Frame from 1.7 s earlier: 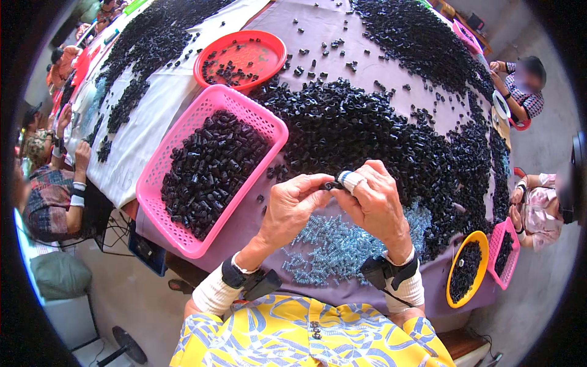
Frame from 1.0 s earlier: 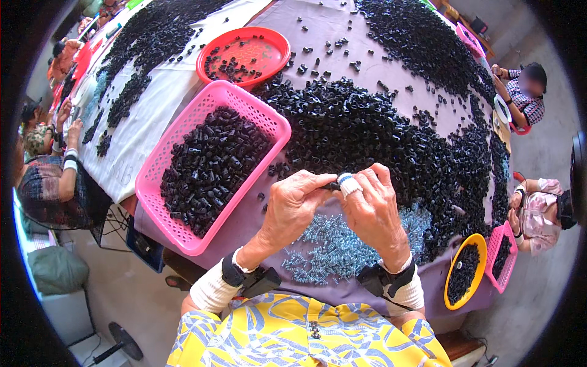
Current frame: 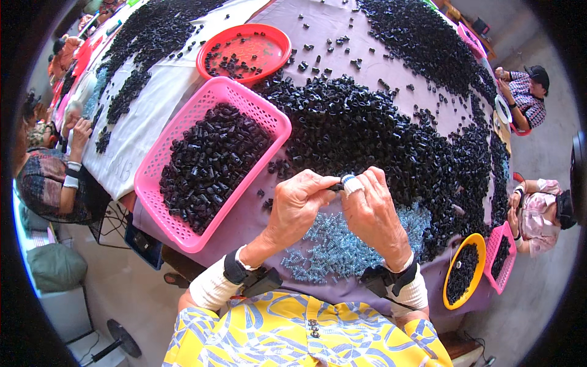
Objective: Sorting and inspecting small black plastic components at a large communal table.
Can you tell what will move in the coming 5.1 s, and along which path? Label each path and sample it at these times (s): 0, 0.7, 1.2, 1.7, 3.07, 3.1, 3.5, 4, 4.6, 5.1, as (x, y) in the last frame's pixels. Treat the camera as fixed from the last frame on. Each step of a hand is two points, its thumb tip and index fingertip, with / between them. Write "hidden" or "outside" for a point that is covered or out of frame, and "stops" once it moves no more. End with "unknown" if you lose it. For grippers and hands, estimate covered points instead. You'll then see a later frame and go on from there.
small black plastic assembly: (337, 187) (338, 184) (339, 181) (337, 181) (190, 156) (190, 156) hidden hidden hidden hidden
small black plastic socket: hidden hidden hidden hidden hidden hidden hidden (292, 193) (320, 203) (326, 210)
left hand: (327, 197)/(337, 179) (332, 187)/(339, 177) (327, 178)/(338, 187) (326, 179)/(337, 184) (197, 153)/(222, 158) (201, 156)/(226, 163) (234, 174)/(248, 178) (280, 191)/(285, 185) (321, 211)/(322, 198) (319, 210)/(327, 204)
right hand: (347, 195)/(348, 188) (335, 195)/(343, 181) (330, 191)/(345, 177) (331, 190)/(343, 181) (319, 196)/(321, 193) (316, 196)/(317, 195) (303, 202)/(296, 201) (314, 193)/(313, 180) (329, 210)/(328, 195) (329, 220)/(335, 208)

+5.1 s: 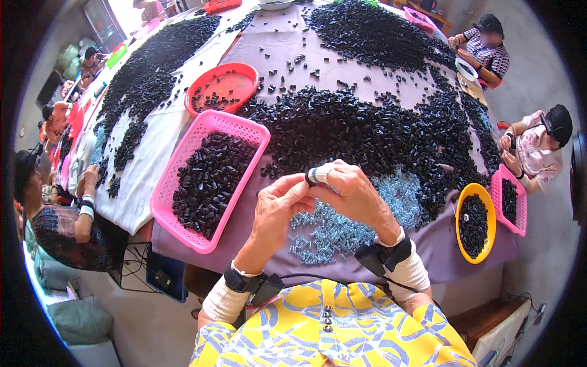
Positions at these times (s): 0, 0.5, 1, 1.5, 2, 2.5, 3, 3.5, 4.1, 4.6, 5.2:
small black plastic socket: (308, 183) (291, 185) (302, 184) (307, 187) (310, 182) (302, 184) (294, 177) (288, 177) stops
left hand: (302, 184)/(309, 180) (280, 184)/(287, 181) (292, 186)/(299, 180) (301, 189)/(306, 184) (305, 185)/(308, 178) (301, 189)/(304, 177) (291, 183)/(294, 170) (286, 182)/(288, 170) stops
right hand: (312, 189)/(314, 178) (336, 184)/(340, 183) (330, 187)/(333, 182) (311, 192)/(318, 185) (319, 183)/(319, 176) (308, 182)/(308, 171) (304, 176)/(301, 166) (294, 174)/(294, 166) (294, 175)/(292, 168) (294, 176)/(295, 169) (292, 176)/(297, 167)

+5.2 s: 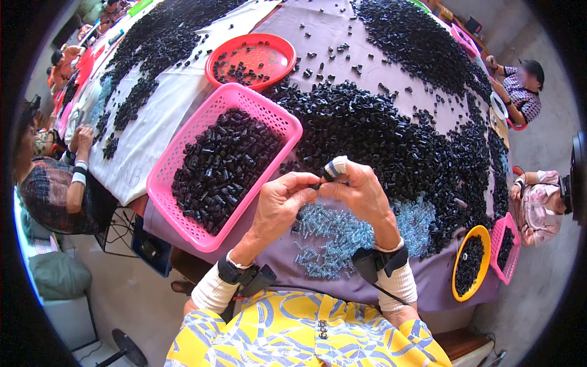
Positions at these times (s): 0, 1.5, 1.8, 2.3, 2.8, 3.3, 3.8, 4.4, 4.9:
small black plastic socket: (315, 186) (296, 170) (295, 172) (313, 175) (324, 166) (331, 160) (332, 162) stops
left hand: (312, 190)/(317, 178) (294, 176)/(296, 164) (291, 178)/(295, 168) (311, 180)/(313, 171) (324, 172)/(325, 163) (331, 166)/(331, 155) (331, 169)/(334, 155) stops
right hand: (321, 187)/(327, 178) (315, 188)/(314, 185) (312, 193)/(308, 191) (330, 192)/(336, 188) (334, 182)/(338, 173) (347, 172)/(352, 159) (343, 166)/(349, 155) (344, 168)/(347, 158) (344, 174)/(348, 167)

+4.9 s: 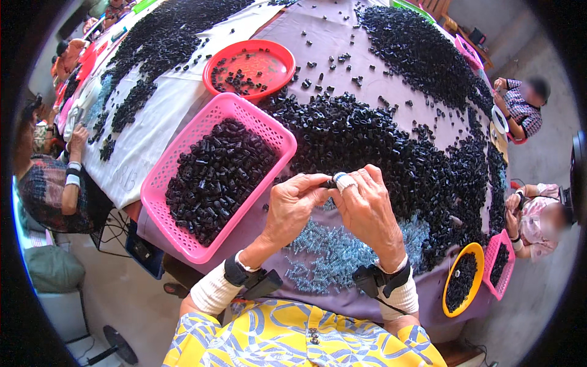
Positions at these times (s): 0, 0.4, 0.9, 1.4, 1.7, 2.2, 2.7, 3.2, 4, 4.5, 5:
small black plastic socket: (327, 184) (327, 188) (329, 192) (334, 195) (334, 192) (335, 193) (334, 195) (329, 189) hidden hidden hidden
small black plastic cap: (333, 184) (332, 187) (335, 191) (339, 195) (337, 194) (338, 194) (336, 197) (331, 187) hidden hidden hidden
left hand: (326, 191)/(328, 177) (321, 196)/(327, 182) (323, 199)/(332, 186) (327, 201)/(337, 188) (329, 197)/(336, 187) (326, 190)/(334, 196) (325, 194)/(336, 199) (318, 186)/(330, 192) (275, 174)/(293, 178) (289, 187)/(300, 188) (311, 194)/(311, 180)
right hand: (337, 193)/(341, 187) (335, 196)/(340, 191) (340, 200)/(343, 197) (347, 205)/(347, 198) (334, 202)/(341, 193) (327, 202)/(341, 191) (329, 205)/(341, 196) (326, 206)/(342, 189) (323, 190)/(320, 187) (315, 194)/(311, 188) (315, 193)/(321, 183)

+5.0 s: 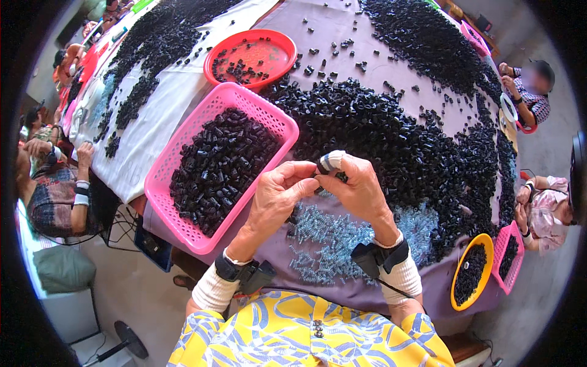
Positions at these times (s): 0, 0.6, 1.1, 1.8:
small black plastic socket: (316, 176) (292, 170) (293, 173) (297, 179)
left hand: (314, 182)/(314, 168) (290, 174)/(293, 163) (291, 178)/(293, 166) (295, 184)/(297, 172)
right hand: (318, 180)/(324, 170) (307, 204)/(304, 202) (313, 188)/(313, 186) (320, 185)/(329, 183)

